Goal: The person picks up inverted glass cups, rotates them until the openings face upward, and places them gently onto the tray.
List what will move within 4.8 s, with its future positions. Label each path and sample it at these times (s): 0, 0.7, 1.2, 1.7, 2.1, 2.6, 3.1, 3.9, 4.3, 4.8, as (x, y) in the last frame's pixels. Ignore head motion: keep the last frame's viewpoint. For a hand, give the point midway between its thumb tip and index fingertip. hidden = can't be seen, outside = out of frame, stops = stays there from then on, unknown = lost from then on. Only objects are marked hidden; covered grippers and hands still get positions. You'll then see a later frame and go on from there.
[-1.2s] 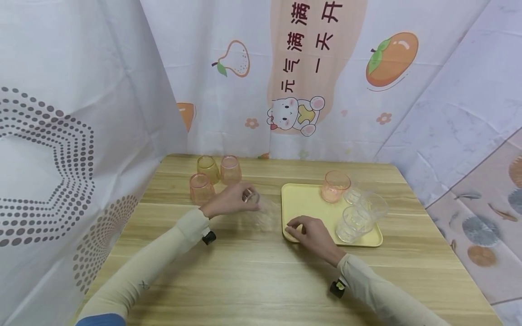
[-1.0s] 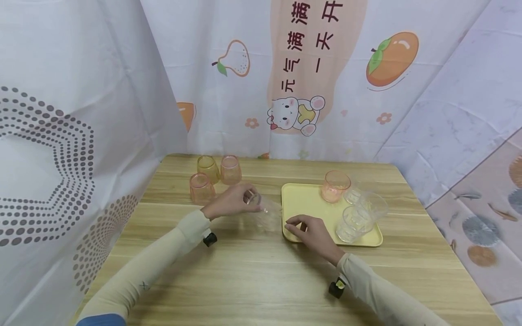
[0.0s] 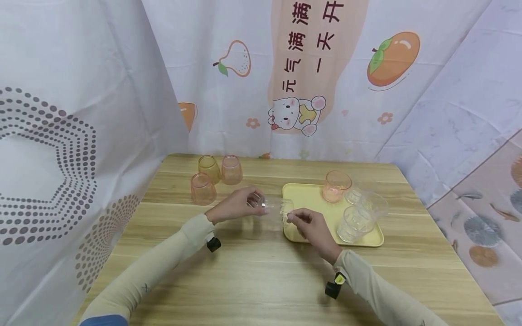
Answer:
clear glass cup: (277, 209) (284, 201) (292, 197) (305, 198) (312, 201) (320, 203) (326, 203) stops
left hand: (264, 207) (265, 218) (272, 226) (276, 235) (281, 236) stops
right hand: (288, 218) (296, 210) (302, 207) (314, 208) (321, 208) (327, 211) (331, 213) (328, 210) (312, 219) (296, 235)

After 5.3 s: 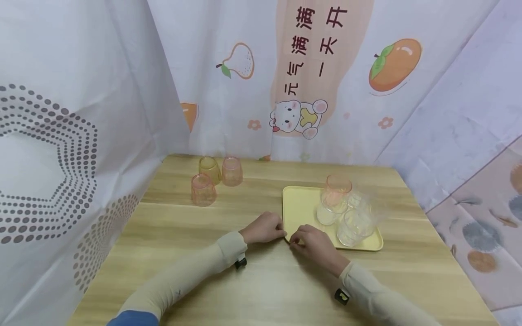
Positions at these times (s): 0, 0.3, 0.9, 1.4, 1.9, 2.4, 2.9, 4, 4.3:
pink glass cup: (203, 190) (203, 190) (203, 190) (203, 190) (203, 190) (205, 192) (206, 190) (211, 191) (217, 194)
left hand: (282, 239) (281, 237) (254, 203) (225, 182) (206, 175) (203, 178) (205, 183) (210, 184) (215, 187)

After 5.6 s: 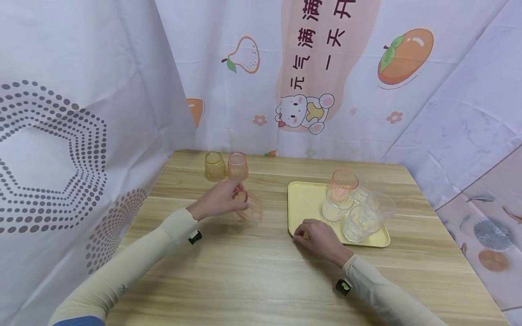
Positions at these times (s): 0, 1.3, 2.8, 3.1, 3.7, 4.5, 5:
pink glass cup: (247, 206) (266, 218) (278, 208) (284, 202) (298, 191) (306, 185) (311, 184)
left hand: (243, 201) (257, 212) (262, 222) (266, 225) (281, 231) (286, 233) (286, 234)
right hand: (294, 240) (281, 224) (291, 213) (296, 208) (305, 199) (312, 191) (315, 188)

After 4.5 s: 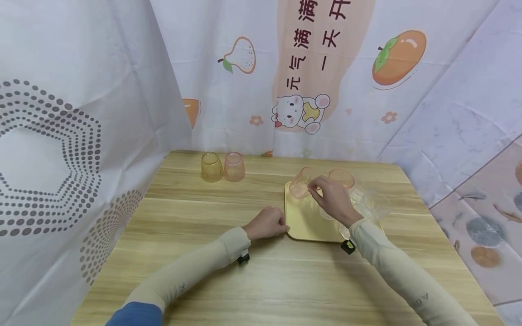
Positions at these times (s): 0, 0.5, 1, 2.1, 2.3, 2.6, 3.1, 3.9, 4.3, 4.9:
pink glass cup: (303, 185) (308, 184) (310, 183) stops
left hand: (283, 233) (283, 233) (283, 234) (282, 233) (282, 233) (282, 233) (283, 232) (283, 233) (283, 232) (267, 204)
right hand: (308, 190) (312, 188) (312, 188) (311, 189) (308, 192) (303, 199) (297, 218) (293, 239) stops

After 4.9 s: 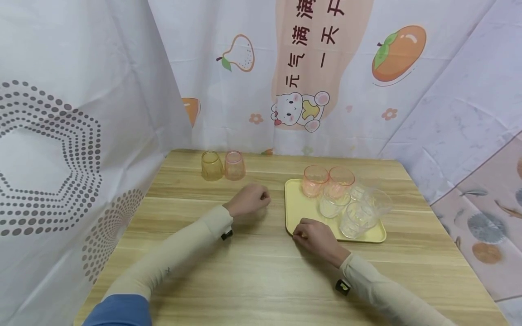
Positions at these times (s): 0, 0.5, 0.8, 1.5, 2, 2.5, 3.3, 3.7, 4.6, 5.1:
pink glass cup: (234, 165) (234, 165) (234, 165) (235, 166) (236, 166) (237, 169) (240, 175) (243, 180) (250, 190) (253, 199)
left hand: (267, 202) (246, 172) (239, 160) (231, 160) (236, 159) (238, 162) (239, 167) (242, 169) (250, 182) (254, 189)

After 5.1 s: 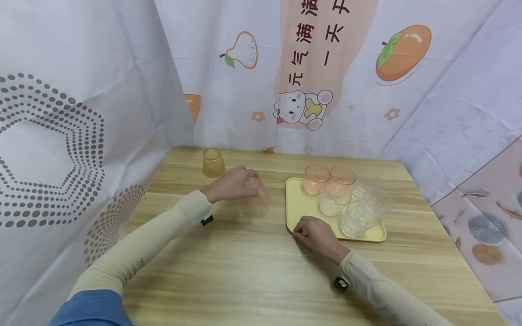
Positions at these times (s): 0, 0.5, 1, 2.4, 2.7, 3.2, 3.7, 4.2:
pink glass cup: (257, 197) (261, 203) (265, 207) (275, 203) (275, 205) (281, 203) (291, 202) (300, 204)
left hand: (256, 186) (261, 194) (263, 198) (265, 206) (265, 209) (268, 213) (277, 217) (282, 221)
right hand: (293, 238) (293, 237) (288, 228) (288, 214) (287, 215) (295, 214) (305, 215) (312, 218)

